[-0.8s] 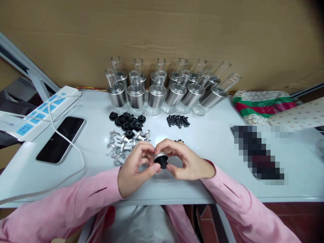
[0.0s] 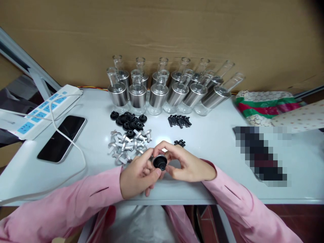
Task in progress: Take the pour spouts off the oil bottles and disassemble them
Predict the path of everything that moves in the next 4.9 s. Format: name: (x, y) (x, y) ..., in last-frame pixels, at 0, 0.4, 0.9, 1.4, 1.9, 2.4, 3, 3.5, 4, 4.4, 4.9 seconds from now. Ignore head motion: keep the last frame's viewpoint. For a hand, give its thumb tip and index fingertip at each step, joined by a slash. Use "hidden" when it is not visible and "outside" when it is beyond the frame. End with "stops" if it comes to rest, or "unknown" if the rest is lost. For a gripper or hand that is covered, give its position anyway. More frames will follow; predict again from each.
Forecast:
silver pour spout with black stopper: (160, 163) (159, 168) (158, 174) (157, 174) (160, 158) (157, 161) (155, 162) (158, 166) stops
small black spout lever: hidden hidden hidden hidden hidden hidden (181, 125) (180, 127) (164, 146) (164, 150) (164, 152)
left hand: (163, 170)/(159, 164) (165, 175)/(161, 166) (160, 186)/(166, 177) (156, 183)/(164, 179) (161, 170)/(163, 154) (160, 170)/(164, 155) (157, 169)/(163, 165) (162, 176)/(164, 162) (167, 181)/(167, 164) (167, 180)/(159, 151) (167, 179)/(160, 146)
right hand: (166, 171)/(156, 159) (166, 174)/(152, 169) (167, 181)/(152, 179) (164, 180)/(155, 180) (164, 166)/(164, 155) (160, 167)/(162, 159) (184, 126)/(185, 128) (180, 130)/(182, 132) (167, 150)/(173, 148) (167, 161)/(172, 157) (167, 165)/(172, 162)

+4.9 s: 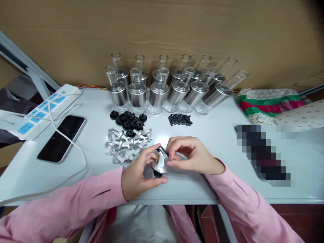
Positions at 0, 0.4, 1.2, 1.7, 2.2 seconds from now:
small black spout lever: (164, 152) (166, 154) (166, 160) stops
left hand: (167, 179)/(160, 146) (162, 176)/(162, 146) (155, 178)/(164, 152) (153, 178)/(163, 151) (153, 176)/(163, 151)
right hand: (167, 166)/(172, 162) (171, 163)/(165, 147) (167, 166)/(165, 151) (167, 166)/(167, 155) (167, 166)/(166, 154)

